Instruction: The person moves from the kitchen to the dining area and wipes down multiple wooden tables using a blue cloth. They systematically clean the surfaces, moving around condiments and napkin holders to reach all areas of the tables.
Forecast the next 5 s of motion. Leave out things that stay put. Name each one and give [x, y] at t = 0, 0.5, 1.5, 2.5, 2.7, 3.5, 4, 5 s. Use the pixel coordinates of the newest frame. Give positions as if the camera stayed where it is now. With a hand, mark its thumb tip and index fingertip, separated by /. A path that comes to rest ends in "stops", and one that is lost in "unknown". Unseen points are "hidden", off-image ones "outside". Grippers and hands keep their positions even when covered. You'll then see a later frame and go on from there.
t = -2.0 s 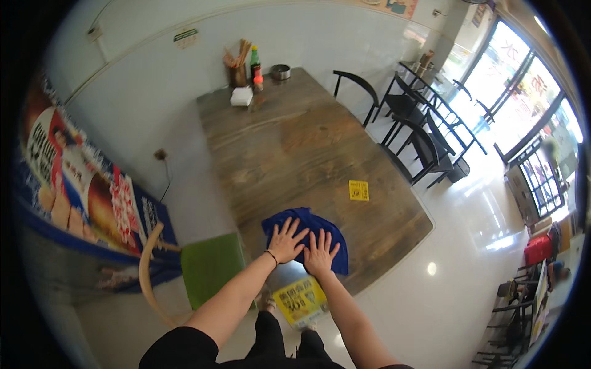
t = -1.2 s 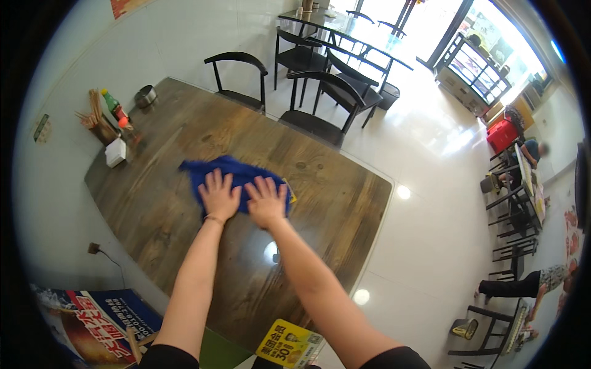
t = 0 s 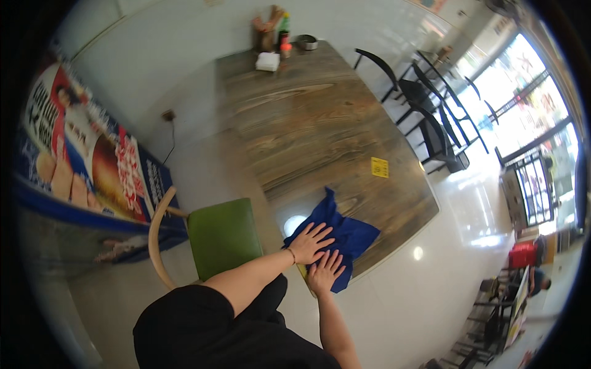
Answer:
blue cloth: [334, 238] [333, 238] [269, 117] [396, 232] [385, 236] [288, 141] [235, 76] [304, 107]
left hand: [322, 253]/[332, 240] [323, 255]/[331, 240] [256, 122]/[260, 111] [396, 240]/[403, 234] [385, 246]/[394, 241] [280, 141]/[290, 136] [230, 76]/[235, 70] [303, 108]/[309, 102]
right hand: [313, 265]/[328, 252] [320, 264]/[332, 251] [257, 126]/[266, 115] [386, 245]/[398, 247] [372, 251]/[386, 253] [271, 149]/[289, 145] [227, 81]/[236, 73] [298, 114]/[309, 108]

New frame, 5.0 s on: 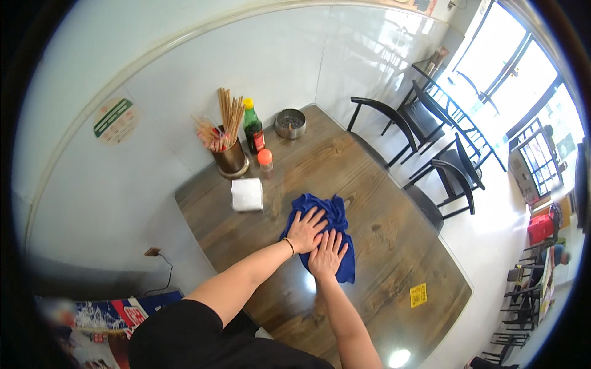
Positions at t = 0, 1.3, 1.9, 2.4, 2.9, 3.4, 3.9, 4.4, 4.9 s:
blue cloth: [320, 233] [346, 188] [331, 140] [376, 191] [449, 282] [447, 306] [367, 191] [330, 196] [430, 313]
left hand: [320, 236]/[325, 222] [345, 188]/[347, 175] [330, 131]/[323, 116] [380, 191]/[377, 173] [456, 280]/[462, 269] [444, 315]/[451, 309] [361, 194]/[363, 179] [325, 204]/[323, 187] [424, 322]/[432, 309]
right hand: [315, 247]/[327, 233] [342, 200]/[351, 187] [332, 137]/[340, 127] [380, 201]/[390, 191] [451, 286]/[460, 281] [442, 319]/[451, 312] [365, 194]/[373, 181] [331, 207]/[337, 193] [423, 320]/[434, 314]

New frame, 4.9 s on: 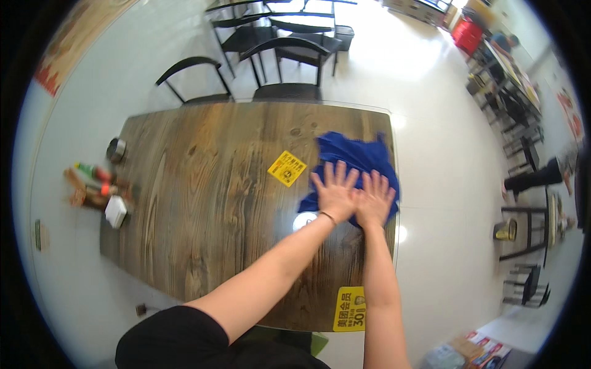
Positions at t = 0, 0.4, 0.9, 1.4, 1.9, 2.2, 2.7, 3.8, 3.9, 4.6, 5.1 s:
blue cloth: [355, 177] [368, 239] [183, 248] [135, 241] [148, 208] [149, 196] [128, 233] [280, 189] [293, 190] [297, 286] [147, 247]
white napkin pack: [115, 211] [115, 211] [115, 211] [115, 211] [123, 183] [120, 174] stops
left hand: [355, 191]/[351, 171] [362, 262]/[368, 241] [184, 261]/[177, 243] [136, 244]/[128, 232] [146, 211]/[137, 203] [151, 214]/[145, 201] [124, 240]/[119, 229] [281, 195]/[278, 176] [296, 194]/[294, 174] [286, 299]/[294, 283] [144, 256]/[139, 242]
right hand: [355, 191]/[364, 174] [371, 251]/[383, 237] [190, 255]/[185, 238] [134, 246]/[130, 234] [145, 212]/[142, 200] [149, 207]/[147, 192] [126, 246]/[122, 232] [282, 211]/[287, 192] [296, 210]/[302, 191] [294, 295]/[306, 281] [150, 260]/[146, 242]

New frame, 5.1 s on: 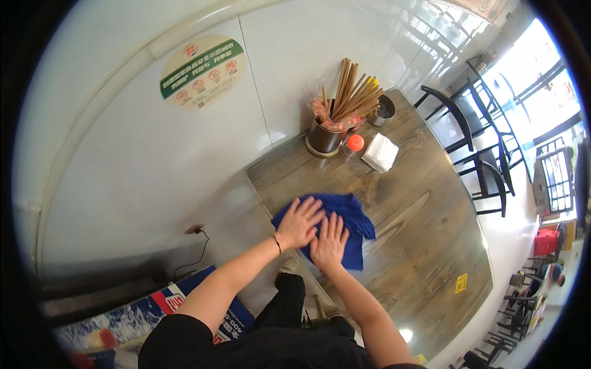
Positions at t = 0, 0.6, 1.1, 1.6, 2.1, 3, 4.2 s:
blue cloth: [328, 227] [297, 179] [415, 231] [465, 300] [418, 345] [346, 252] [423, 329]
left hand: [315, 231]/[322, 212] [283, 182]/[274, 167] [413, 228]/[418, 213] [466, 302]/[473, 294] [417, 350]/[427, 346] [324, 254]/[333, 237] [413, 337]/[422, 329]
right hand: [314, 237]/[327, 218] [292, 195]/[293, 177] [414, 241]/[423, 230] [459, 306]/[467, 303] [408, 352]/[419, 350] [325, 264]/[338, 247] [409, 342]/[421, 337]

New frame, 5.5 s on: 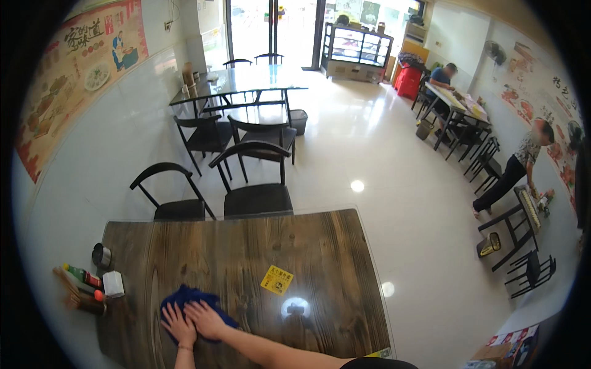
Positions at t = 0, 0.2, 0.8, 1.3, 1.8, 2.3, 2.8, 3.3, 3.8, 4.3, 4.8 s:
blue cloth: [194, 314] [219, 278] [337, 259] [346, 342] [357, 354] [310, 357] [296, 335] [325, 251] [319, 215] [316, 107] [289, 84]
left hand: [187, 316]/[175, 305] [218, 285]/[205, 273] [344, 271]/[339, 257] [361, 356]/[347, 351] [357, 365]/[341, 363] [302, 367]/[282, 368] [289, 343]/[272, 346] [323, 259]/[306, 257] [316, 206]/[311, 210] [305, 104]/[307, 106] [284, 88]/[279, 84]
right hand: [196, 323]/[186, 309] [223, 287]/[218, 274] [345, 273]/[347, 257] [361, 353]/[361, 335] [363, 360]/[352, 350] [307, 365]/[290, 360] [302, 338]/[286, 330] [329, 250]/[317, 238] [314, 205]/[312, 205] [313, 97]/[312, 97] [296, 83]/[293, 79]

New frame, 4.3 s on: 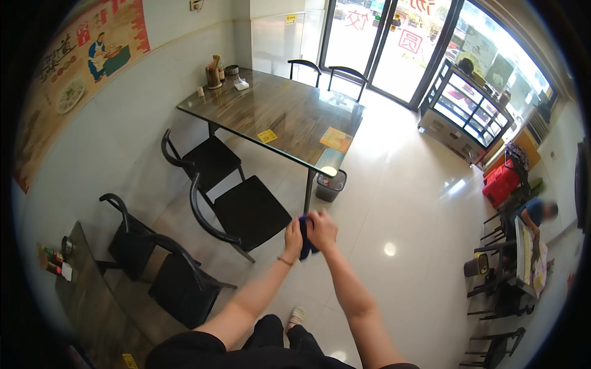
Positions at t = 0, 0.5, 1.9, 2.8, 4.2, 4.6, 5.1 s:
blue cloth: [306, 236] [317, 154] [283, 146] [271, 145] [273, 146] [233, 129] [280, 120]
left hand: [295, 219]/[302, 218] [308, 155]/[305, 144] [286, 154]/[289, 145] [261, 145]/[263, 135] [264, 146]/[264, 137] [221, 130]/[214, 121] [274, 122]/[272, 114]
right hand: [309, 220]/[309, 218] [326, 159]/[326, 149] [291, 147]/[295, 143] [269, 143]/[272, 133] [270, 152]/[274, 144] [228, 130]/[229, 123] [281, 123]/[283, 117]

